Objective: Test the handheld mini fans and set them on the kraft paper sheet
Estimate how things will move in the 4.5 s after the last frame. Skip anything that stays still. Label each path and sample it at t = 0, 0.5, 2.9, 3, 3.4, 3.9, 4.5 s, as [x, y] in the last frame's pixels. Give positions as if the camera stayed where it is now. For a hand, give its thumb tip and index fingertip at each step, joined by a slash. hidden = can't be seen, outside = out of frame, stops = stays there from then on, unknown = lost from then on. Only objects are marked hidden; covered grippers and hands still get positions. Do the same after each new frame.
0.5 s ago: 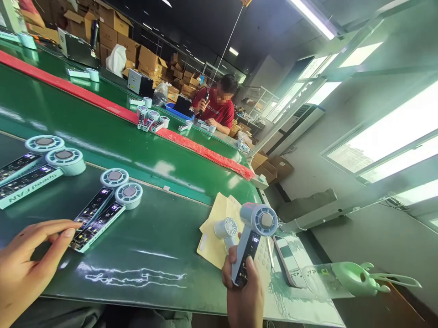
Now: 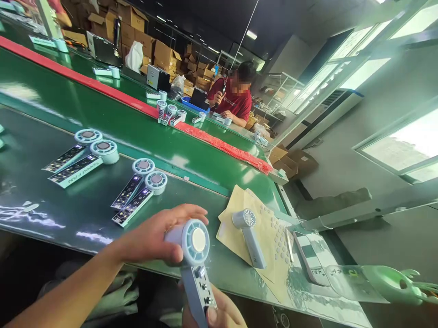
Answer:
light blue mini fan: [196, 267] [196, 284] hidden [253, 244] [297, 260] [266, 233] [261, 231]
left hand: [184, 267]/[206, 217] [185, 300]/[203, 245] [178, 233]/[184, 235] [178, 232]/[184, 234] [182, 234]/[184, 232] [182, 233]/[184, 229] [180, 231]/[182, 229]

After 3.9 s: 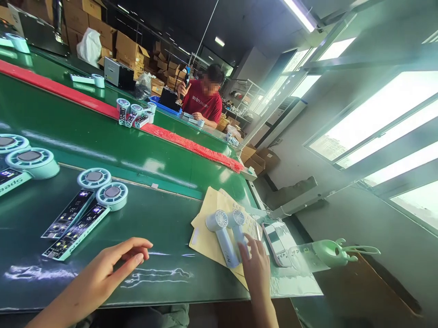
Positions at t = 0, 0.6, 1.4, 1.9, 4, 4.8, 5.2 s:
light blue mini fan: [223, 235] [223, 235] [223, 235] hidden [233, 238] stops
light blue mini fan: [239, 232] [252, 246] stops
light blue mini fan: [79, 200] [79, 200] [79, 200] [79, 200] [79, 200] [90, 209] [81, 299]
light blue mini fan: [89, 219] [89, 219] [89, 219] [89, 219] [89, 219] [101, 228] [130, 310]
left hand: [145, 254]/[150, 247] [144, 251]/[148, 247] [129, 251]/[135, 246] [87, 269]/[96, 258] outside [98, 218]/[90, 222] [75, 322]/[89, 297]
right hand: [245, 241]/[245, 235] [242, 219]/[244, 220] [241, 216]/[244, 215] unknown

